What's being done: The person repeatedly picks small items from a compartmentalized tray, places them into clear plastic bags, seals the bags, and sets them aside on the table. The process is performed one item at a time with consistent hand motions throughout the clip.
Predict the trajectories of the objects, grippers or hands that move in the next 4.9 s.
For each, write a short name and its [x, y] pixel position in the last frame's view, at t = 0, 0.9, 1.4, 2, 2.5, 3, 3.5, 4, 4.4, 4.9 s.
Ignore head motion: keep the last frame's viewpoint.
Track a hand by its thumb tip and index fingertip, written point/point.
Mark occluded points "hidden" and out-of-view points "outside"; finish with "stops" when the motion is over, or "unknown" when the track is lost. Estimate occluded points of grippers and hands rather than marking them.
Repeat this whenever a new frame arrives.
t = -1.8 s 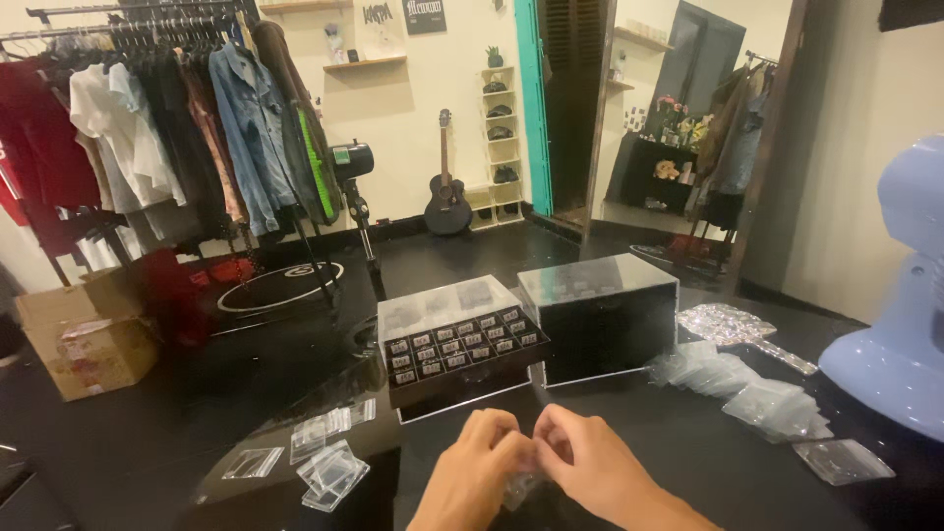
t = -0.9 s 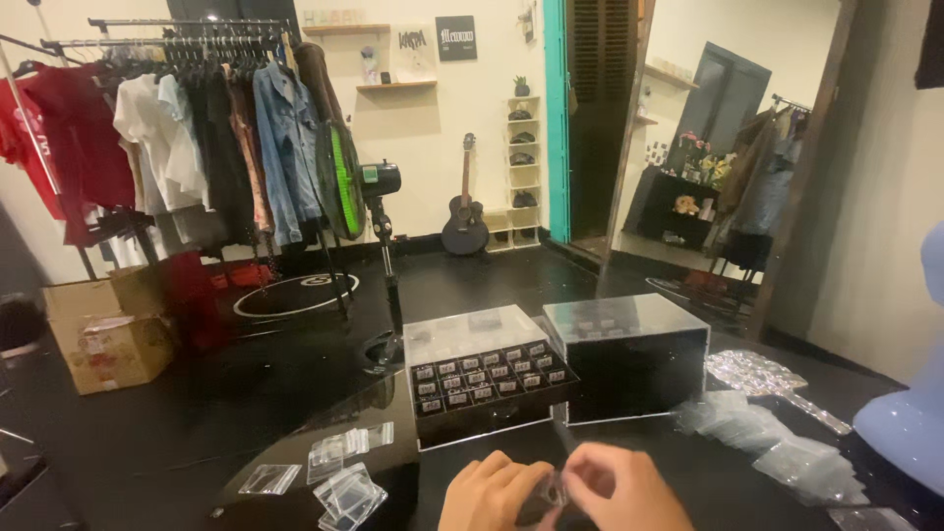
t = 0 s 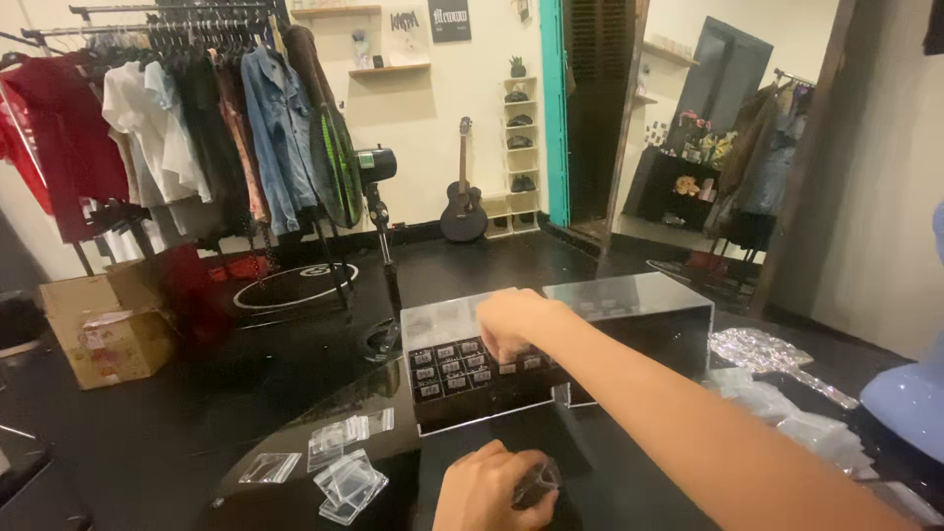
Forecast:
small clear zip bag: [537, 481] [527, 481] [527, 476] [527, 477] [524, 475] [525, 475] [525, 475] [524, 474] [526, 465] [538, 462]
left hand: [546, 495]/[547, 472] [541, 493]/[538, 466] [541, 488]/[535, 468] [540, 488]/[537, 473] [540, 487]/[535, 471] [540, 486]/[534, 473] [539, 488]/[535, 475] [539, 487]/[534, 468] [545, 478]/[535, 458] [560, 483]/[535, 457]
right hand: [508, 361]/[503, 363] [506, 353]/[506, 360] [494, 349]/[501, 352] [504, 355]/[500, 362] [504, 355]/[511, 366] [517, 340]/[500, 360] [521, 343]/[511, 363] [518, 339]/[509, 356] [543, 441]/[543, 437] [561, 448]/[552, 443]

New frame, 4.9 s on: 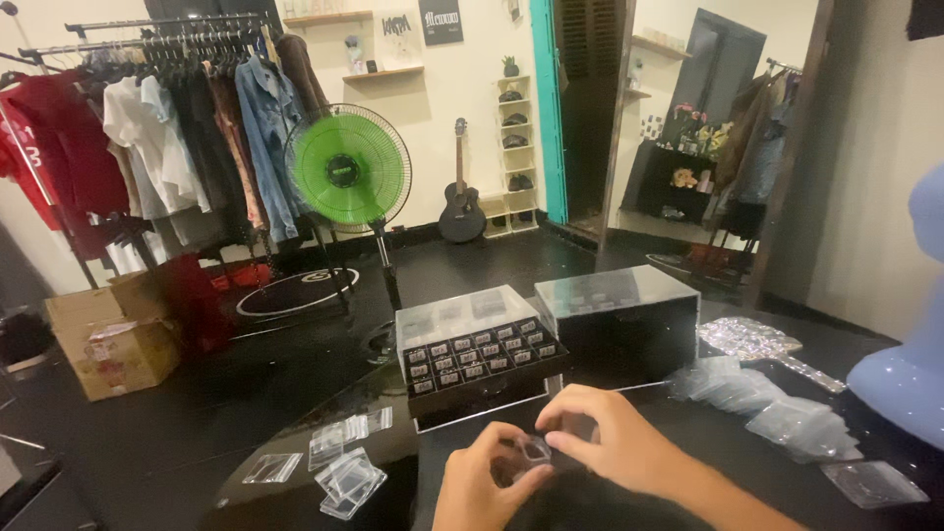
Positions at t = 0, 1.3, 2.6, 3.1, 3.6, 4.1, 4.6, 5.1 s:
small clear zip bag: [528, 454] [555, 496] [551, 490] [546, 493] [541, 499] [537, 497] [537, 499] [547, 488]
left hand: [551, 473]/[526, 450] [544, 466]/[540, 477] [530, 467]/[527, 477] [540, 475]/[538, 474] [533, 474]/[532, 481] [531, 466]/[536, 474] [540, 470]/[536, 477] [534, 461]/[529, 480]
right hand: [550, 440]/[540, 435] [551, 464]/[554, 476] [551, 456]/[551, 467] [549, 466]/[552, 480] [550, 464]/[554, 480] [549, 465]/[548, 480] [547, 470]/[545, 473] [551, 457]/[550, 461]

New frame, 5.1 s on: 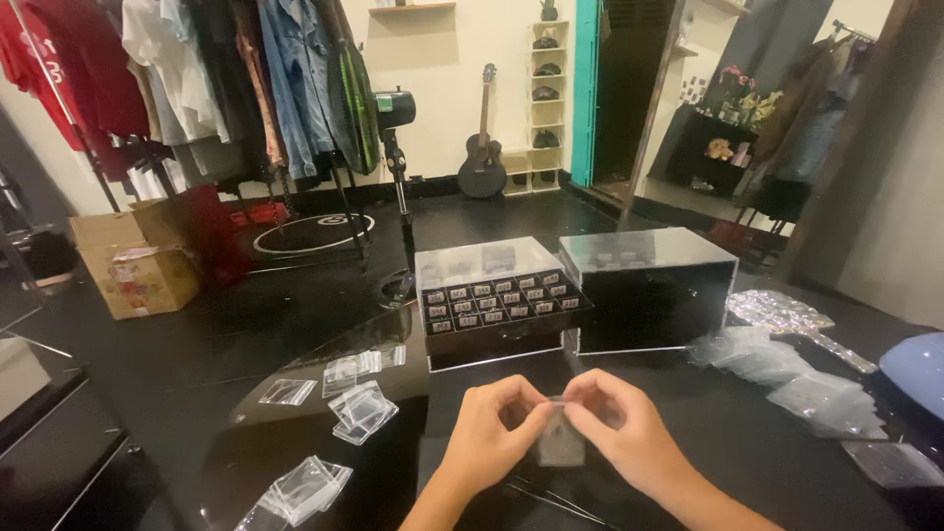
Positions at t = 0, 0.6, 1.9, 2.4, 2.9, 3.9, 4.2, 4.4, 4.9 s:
small clear zip bag: [561, 434] [557, 444] [666, 363] [822, 405] hidden hidden hidden hidden hidden
small clear zip bag: hidden hidden hidden hidden hidden [345, 375] [393, 347] [565, 405] [565, 462]
left hand: [551, 406]/[544, 424] [547, 423]/[541, 434] [547, 408]/[557, 392] [537, 418]/[550, 413] [382, 393]/[364, 386] [345, 378]/[346, 371] [370, 343]/[382, 331] [545, 396]/[557, 385] [582, 435]/[564, 428]
right hand: [567, 405]/[566, 409] [560, 417]/[566, 427] [680, 342]/[676, 347] [808, 381]/[820, 379] [677, 355]/[681, 368] [639, 401]/[649, 414] [615, 396]/[622, 412] [592, 404]/[581, 408] [575, 430]/[577, 447]

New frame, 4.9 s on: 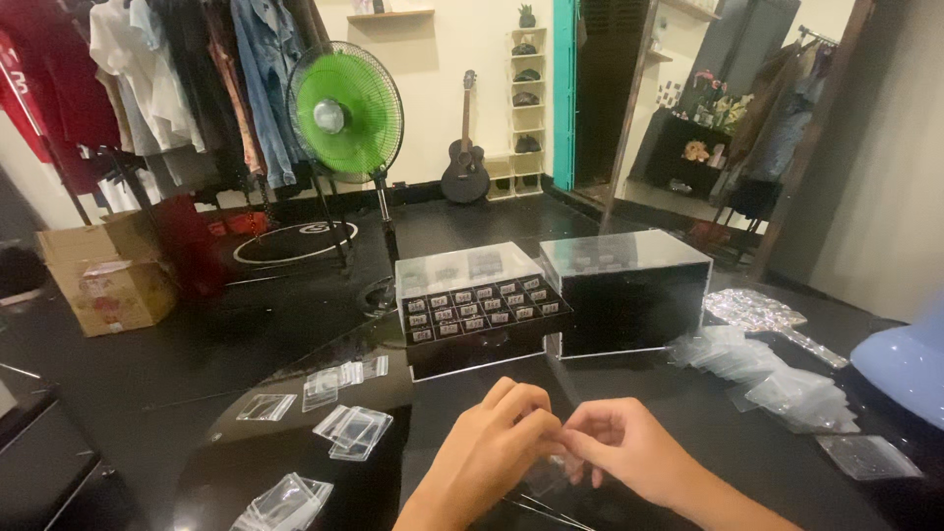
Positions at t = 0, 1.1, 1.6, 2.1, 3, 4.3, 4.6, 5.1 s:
small clear zip bag: [549, 469] [550, 436] [534, 426] [521, 420] [517, 422] [506, 404] [513, 407] [519, 419]
left hand: [564, 441]/[546, 435] [564, 446]/[555, 416] [550, 433]/[539, 414] [535, 430]/[526, 415] [535, 429]/[524, 416] [526, 413]/[508, 396] [533, 421]/[513, 400] [536, 439]/[516, 412]
right hand: [558, 436]/[561, 453] [566, 428]/[575, 433] [541, 304]/[549, 309] [512, 290]/[511, 296] [512, 315]/[509, 322] [494, 304]/[502, 310] [525, 391]/[532, 396] [526, 419]/[527, 413]

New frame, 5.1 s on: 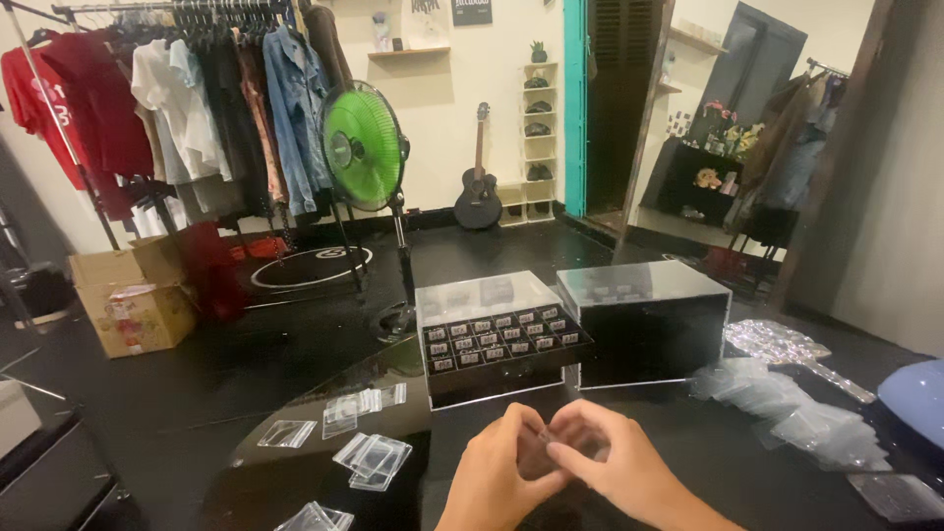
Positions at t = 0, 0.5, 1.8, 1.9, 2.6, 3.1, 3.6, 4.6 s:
small clear zip bag: [543, 450] [561, 468] [556, 468] stops
left hand: [560, 472]/[540, 442] [550, 445]/[529, 466] [550, 454]/[543, 455] [550, 456]/[543, 458] [546, 457]/[539, 457] [549, 456]/[544, 453] [551, 452]/[547, 453] [544, 443]/[539, 458]
right hand: [550, 450]/[551, 444] [558, 445]/[559, 441] [559, 447]/[561, 456] [556, 449]/[558, 459] [553, 448]/[553, 456] [559, 445]/[558, 457] stops

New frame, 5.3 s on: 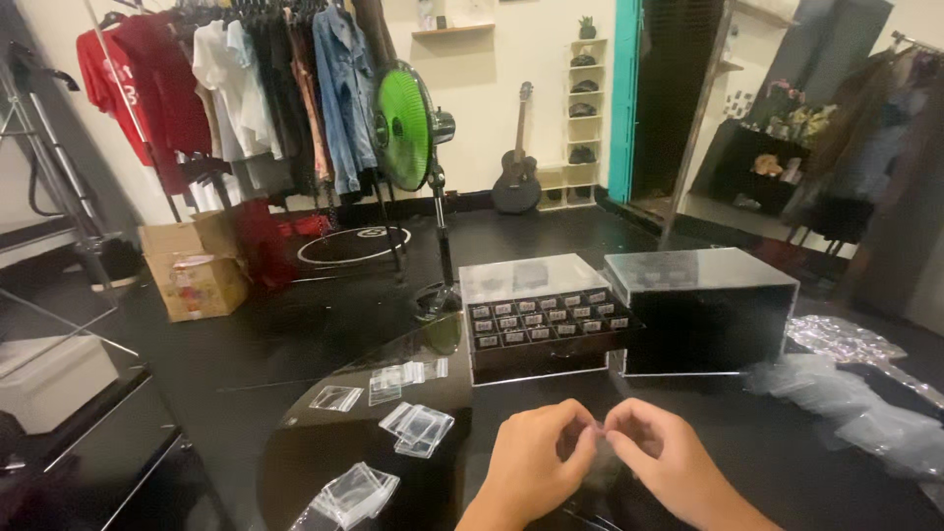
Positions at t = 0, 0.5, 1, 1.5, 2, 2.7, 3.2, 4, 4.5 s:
small clear zip bag: [602, 457] [601, 464] [599, 461] [597, 452] [597, 451] [606, 423] [808, 358] hidden hidden
left hand: [591, 434]/[589, 439] [593, 444]/[584, 449] [593, 442]/[582, 448] [585, 425]/[583, 422] [587, 422]/[583, 427] [586, 417]/[586, 388] [583, 435]/[590, 419] [589, 448]/[587, 444] [582, 451]/[584, 452]
right hand: [607, 434]/[607, 442] [606, 438]/[604, 449] [604, 436]/[605, 449] [603, 427]/[601, 437] [608, 425]/[607, 434] [628, 401]/[631, 413] [808, 337]/[814, 342] [677, 312]/[676, 303] [582, 331]/[578, 336]

